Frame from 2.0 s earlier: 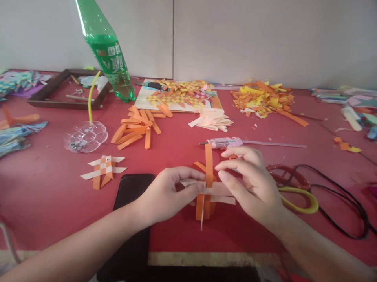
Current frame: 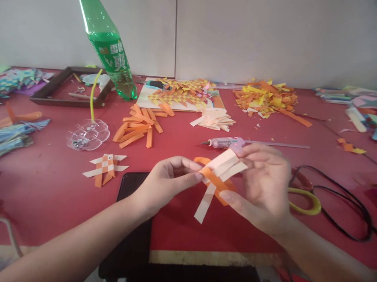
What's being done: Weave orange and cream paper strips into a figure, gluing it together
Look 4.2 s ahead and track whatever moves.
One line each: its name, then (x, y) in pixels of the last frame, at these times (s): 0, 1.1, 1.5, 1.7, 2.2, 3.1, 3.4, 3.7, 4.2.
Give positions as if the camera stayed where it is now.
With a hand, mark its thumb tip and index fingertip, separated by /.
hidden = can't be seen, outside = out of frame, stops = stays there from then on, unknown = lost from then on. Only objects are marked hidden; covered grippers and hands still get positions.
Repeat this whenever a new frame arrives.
left hand: (205, 175)/(201, 173) (207, 177)/(202, 177) (206, 176)/(200, 179) (205, 176)/(199, 180) (202, 171)/(200, 177) (211, 181)/(206, 186) (212, 183)/(208, 187) (214, 185)/(207, 192) (208, 175)/(205, 183)
right hand: (226, 186)/(251, 158) (220, 177)/(217, 178) (221, 178)/(217, 180) (221, 180)/(218, 181) (221, 180)/(222, 182) (216, 176)/(213, 182) (215, 178)/(215, 183) (215, 184)/(210, 184) (216, 177)/(222, 188)

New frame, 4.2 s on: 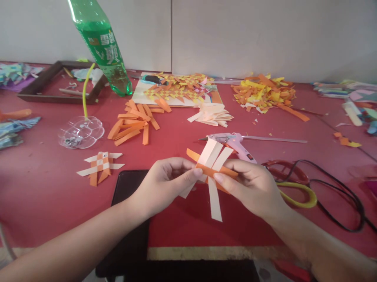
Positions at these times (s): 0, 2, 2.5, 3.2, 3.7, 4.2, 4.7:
orange and cream woven paper strips: (210, 170) (191, 154) (190, 154) (186, 147) stops
pink hot glue gun: (230, 139) (244, 180) (243, 179) (242, 178) (240, 177) (249, 162) (230, 141)
left hand: (205, 171)/(202, 179) (187, 159)/(190, 156) (186, 160)/(189, 156) (178, 148)/(181, 146) (180, 150)/(182, 146) (176, 148)/(178, 144) (181, 153)/(172, 136)
right hand: (213, 173)/(219, 183) (239, 177)/(238, 181) unknown

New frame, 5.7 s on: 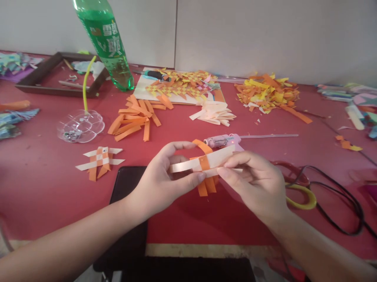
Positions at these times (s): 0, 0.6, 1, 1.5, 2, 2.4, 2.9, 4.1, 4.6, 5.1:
orange and cream woven paper strips: (205, 166) (203, 168) (202, 167) (210, 158) (205, 168) (207, 174) (208, 175) (208, 181) (208, 172) (208, 174)
left hand: (206, 173)/(195, 148) (207, 174)/(188, 156) (208, 174)/(193, 147) (191, 163)/(190, 140) (199, 164)/(197, 157) (208, 174)/(203, 170) (209, 176)/(207, 170) (209, 180)/(205, 188) (207, 173)/(206, 178) (207, 177)/(211, 177)
right hand: (218, 167)/(227, 170) (220, 169)/(236, 172) (216, 172)/(231, 169) (226, 159)/(242, 143) (219, 170)/(236, 150) (222, 175)/(228, 173) (225, 173)/(233, 178) (224, 170)/(232, 164) (221, 163)/(231, 155) (222, 165)/(220, 161)

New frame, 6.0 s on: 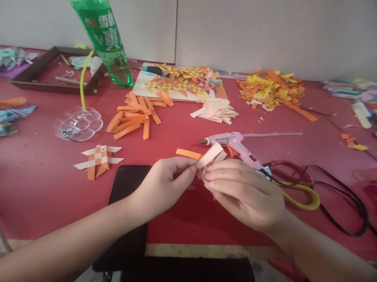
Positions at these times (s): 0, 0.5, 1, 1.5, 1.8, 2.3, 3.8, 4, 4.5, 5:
orange and cream woven paper strips: (205, 164) (205, 160) (208, 177) (209, 178) (209, 178) (207, 179) (197, 154) (197, 153) (194, 151) (194, 151)
pink hot glue gun: (230, 139) (230, 139) (230, 139) (230, 139) (230, 139) (230, 139) (258, 176) (254, 177) (251, 182) (252, 181)
left hand: (198, 168)/(210, 174) (206, 168)/(206, 170) (210, 178)/(202, 181) (211, 179)/(202, 165) (209, 180)/(202, 167) (208, 176)/(201, 182) (193, 154)/(188, 142) (193, 154)/(187, 141) (192, 154)/(191, 145) (192, 154)/(193, 143)
right hand: (214, 188)/(206, 189) (205, 193)/(200, 192) (227, 176)/(240, 147) (222, 166)/(233, 158) (218, 175)/(227, 155) (226, 167)/(231, 155) (239, 177)/(237, 178) (241, 178)/(233, 175) (243, 176)/(240, 178) (245, 177)/(246, 182)

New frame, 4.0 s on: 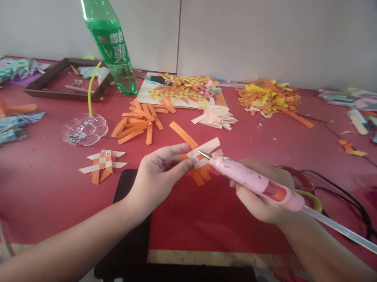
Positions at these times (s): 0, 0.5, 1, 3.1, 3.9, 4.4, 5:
orange and cream woven paper strips: (199, 158) (196, 156) (196, 156) (179, 140) (198, 157) (206, 166) (213, 193)
pink hot glue gun: (254, 182) (252, 186) (253, 185) (270, 160) (237, 146) (233, 143) (234, 144)
left hand: (195, 159)/(189, 147) (194, 159)/(193, 150) (194, 159)/(195, 149) (174, 141)/(170, 133) (192, 156)/(190, 144) (200, 166)/(202, 156) (209, 189)/(212, 186)
right hand: (242, 183)/(234, 180) (244, 181)/(241, 183) (245, 182)/(246, 187) (239, 162)/(243, 162) (234, 153)/(249, 136) (247, 150)/(244, 143) (229, 183)/(232, 163)

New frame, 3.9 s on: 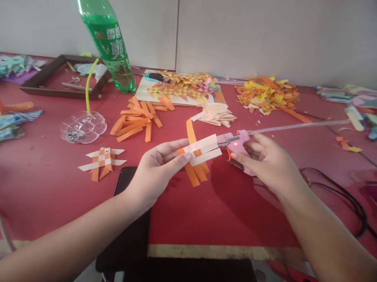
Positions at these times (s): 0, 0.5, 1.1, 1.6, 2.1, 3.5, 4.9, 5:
orange and cream woven paper strips: (197, 154) (204, 162) (211, 188) (208, 174) (212, 168) (212, 174) (208, 173) (209, 173)
left hand: (190, 153)/(189, 141) (198, 162)/(200, 153) (207, 185)/(211, 182) (204, 169)/(208, 167) (206, 173)/(204, 168) (208, 170)/(208, 177) stops
right hand: (233, 150)/(247, 133) (245, 146)/(243, 140) (227, 179)/(230, 159) (224, 185)/(213, 189) (224, 175)/(227, 170) (221, 174)/(229, 177) (228, 163)/(235, 165) (227, 163)/(233, 164)

